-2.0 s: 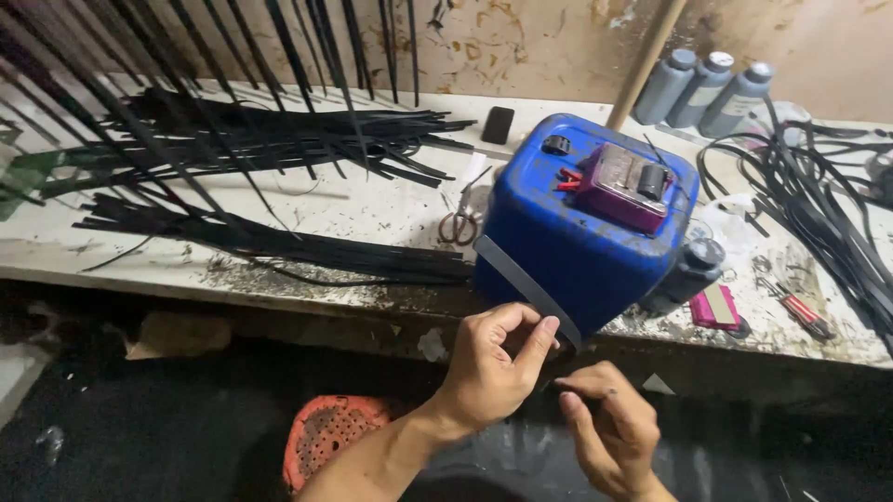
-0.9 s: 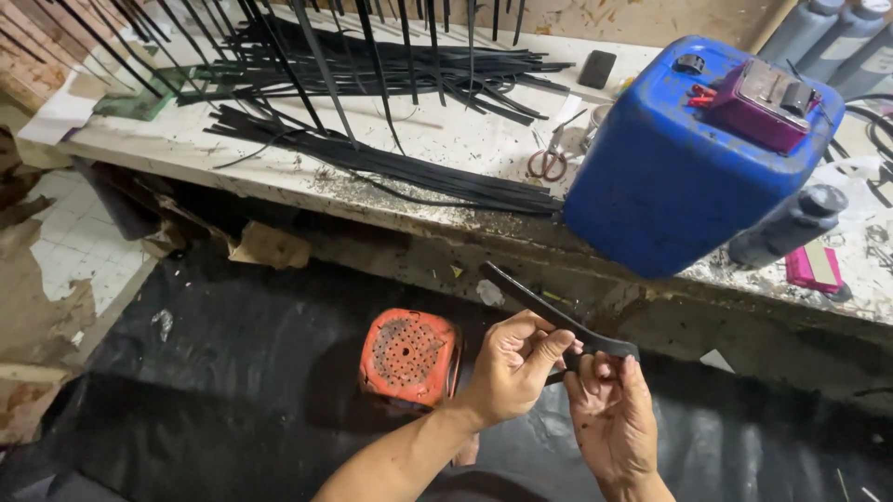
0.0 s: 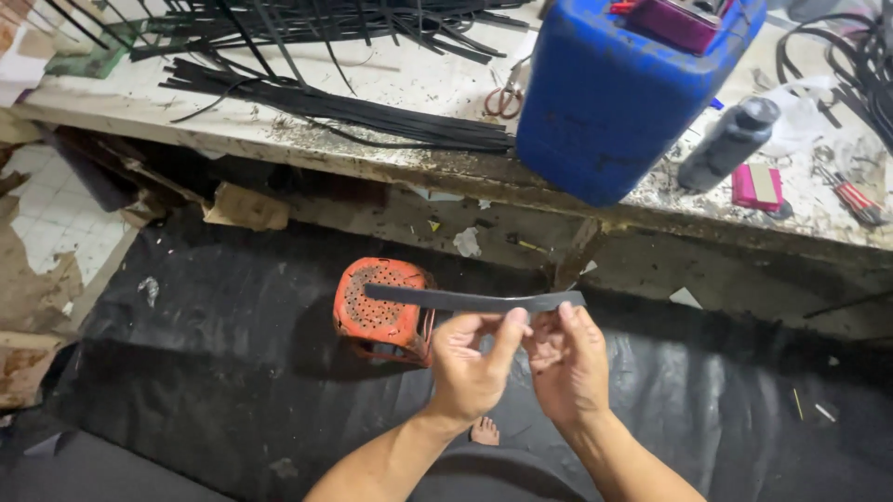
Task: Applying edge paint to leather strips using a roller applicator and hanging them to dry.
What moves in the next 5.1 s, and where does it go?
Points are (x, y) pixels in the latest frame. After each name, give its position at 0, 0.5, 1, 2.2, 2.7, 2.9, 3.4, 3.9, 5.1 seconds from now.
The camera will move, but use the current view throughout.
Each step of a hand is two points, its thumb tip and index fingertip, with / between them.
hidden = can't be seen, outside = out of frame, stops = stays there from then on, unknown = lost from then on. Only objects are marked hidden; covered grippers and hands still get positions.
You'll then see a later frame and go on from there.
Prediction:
black leather strip: (495, 304) (474, 348) (440, 383) (409, 443) (413, 453) (429, 457) (452, 469) (493, 466) outside
left hand: (520, 314)/(527, 326) (489, 360)/(499, 371) (440, 401)/(457, 406) (400, 453)/(410, 467) (417, 459)/(425, 475) (407, 471)/(418, 489) (404, 486)/(410, 496) (408, 487)/(409, 493) outside
right hand: (564, 306)/(566, 331) (533, 344)/(532, 364) (524, 360)/(522, 378) (484, 423)/(480, 441) (473, 446)/(476, 463) (511, 434)/(504, 446) (539, 446)/(533, 454) (580, 464)/(581, 462) outside

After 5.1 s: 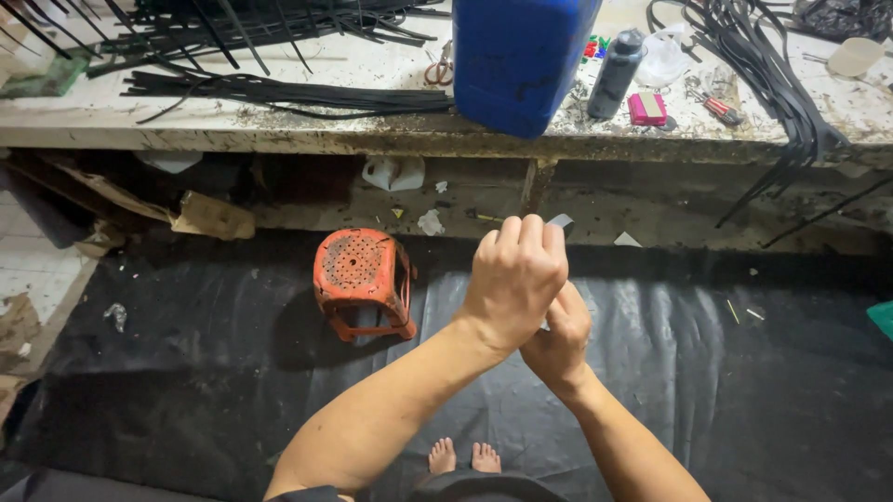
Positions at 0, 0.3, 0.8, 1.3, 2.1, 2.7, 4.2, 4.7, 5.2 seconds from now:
black leather strip: (558, 223) (543, 236) (539, 285) (540, 292) (594, 312) outside hidden hidden hidden
left hand: (530, 254)/(541, 253) (522, 269)/(523, 279) (500, 326)/(501, 328) (535, 349)/(519, 340) (621, 298)/(607, 315) outside unknown
right hand: (519, 298)/(525, 297) (511, 300)/(509, 294) (592, 250)/(582, 259) (561, 273)/(561, 281) (572, 351)/(581, 361) outside unknown

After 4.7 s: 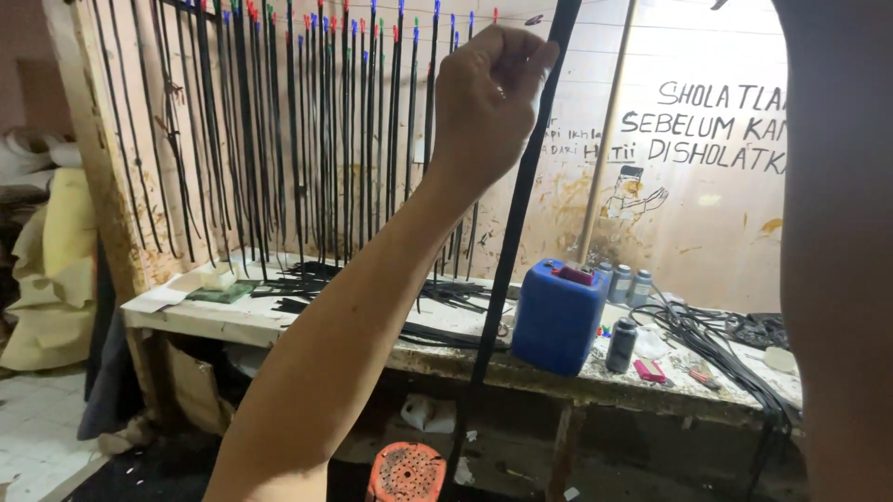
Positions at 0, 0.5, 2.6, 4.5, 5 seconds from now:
black leather strip: (516, 216) (560, 197) (722, 264) outside outside
left hand: (551, 49)/(547, 63) (568, 0)/(569, 18) (712, 252)/(696, 264) outside outside

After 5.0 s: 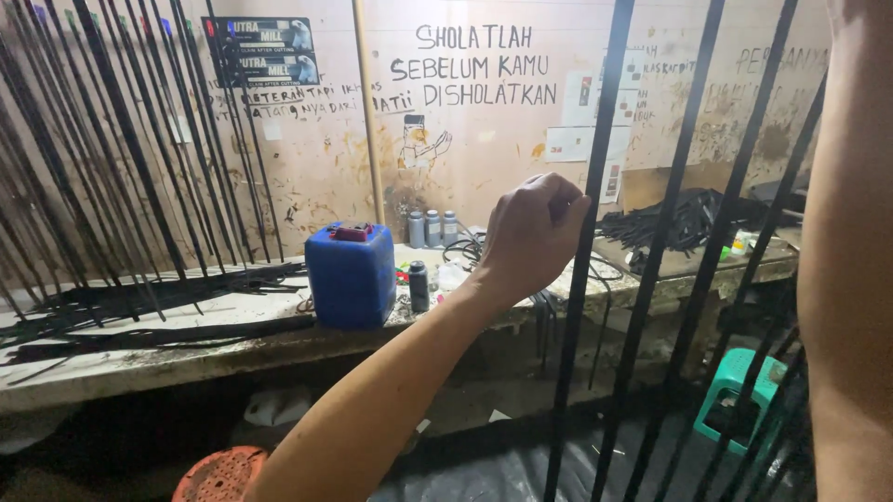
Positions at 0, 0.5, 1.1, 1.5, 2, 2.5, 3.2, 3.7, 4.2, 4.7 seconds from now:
black leather strip: (586, 237) (569, 322) hidden hidden hidden hidden hidden hidden hidden hidden
black leather strip: hidden hidden (206, 355) (206, 355) (206, 355) (206, 355) (206, 355) (206, 355) (206, 355) (220, 312)
left hand: (583, 201)/(580, 207) (503, 243)/(510, 246) (216, 472)/(227, 459) (138, 480)/(147, 483) (166, 401)/(167, 409) (161, 369)/(160, 376) (201, 332)/(207, 329) (244, 326)/(245, 328) (250, 318)/(250, 321) (259, 299)/(260, 295)

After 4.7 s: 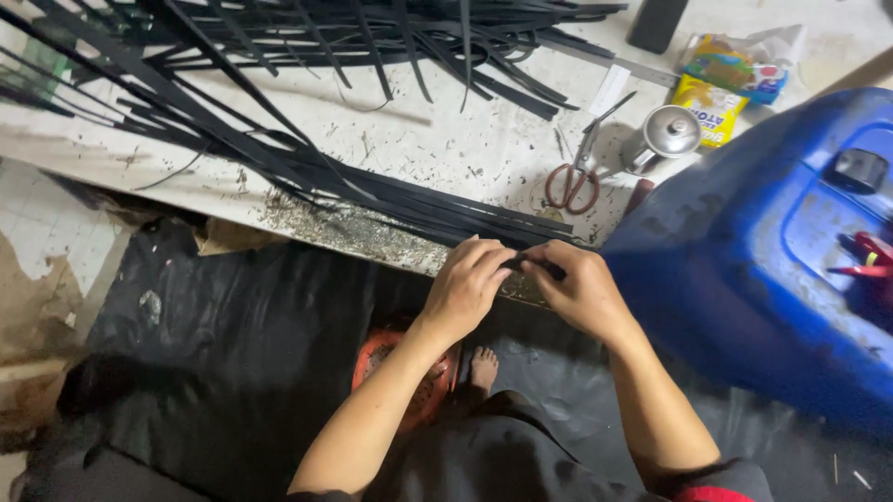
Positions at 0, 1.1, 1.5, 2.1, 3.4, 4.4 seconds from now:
black leather strip: (419, 234) (730, 304) outside outside outside (873, 235)
left hand: (506, 269)/(512, 252) (736, 343)/(755, 323) outside outside outside (842, 169)/(844, 183)
right hand: (528, 271)/(523, 262) (852, 392)/(864, 375) outside outside outside outside

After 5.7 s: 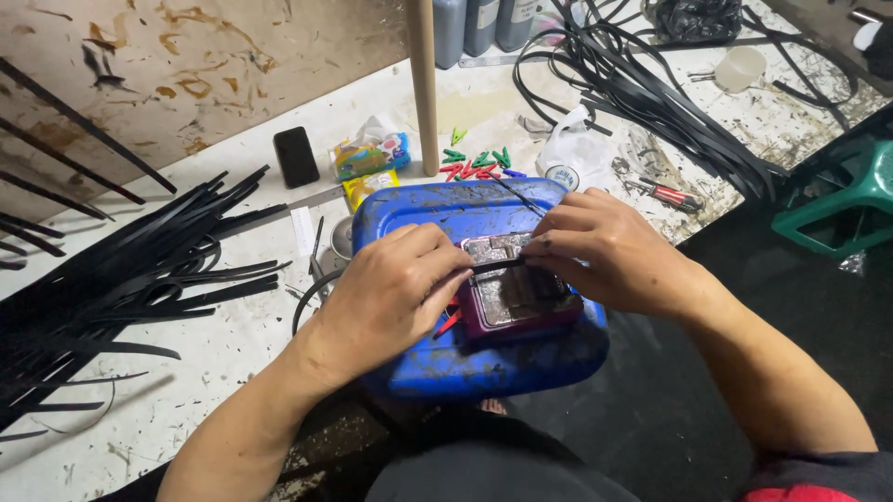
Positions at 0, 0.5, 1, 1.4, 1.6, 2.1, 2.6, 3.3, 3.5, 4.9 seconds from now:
black leather strip: (491, 266) (500, 266) (549, 259) (566, 254) (549, 254) (562, 256) (564, 257) (546, 256) (559, 257) (549, 260)
left hand: (468, 275)/(468, 264) (477, 275)/(477, 267) (511, 274)/(510, 271) (527, 276)/(528, 267) (534, 272)/(535, 267) (526, 272)/(529, 268) stops
right hand: (532, 261)/(528, 257) (539, 263)/(539, 258) (580, 261)/(585, 257) (592, 252)/(593, 251) (562, 257)/(560, 254) (592, 256)/(593, 247) (602, 253)/(606, 255) (564, 252)/(569, 258) (590, 257)/(594, 259) (571, 254)/(577, 259)

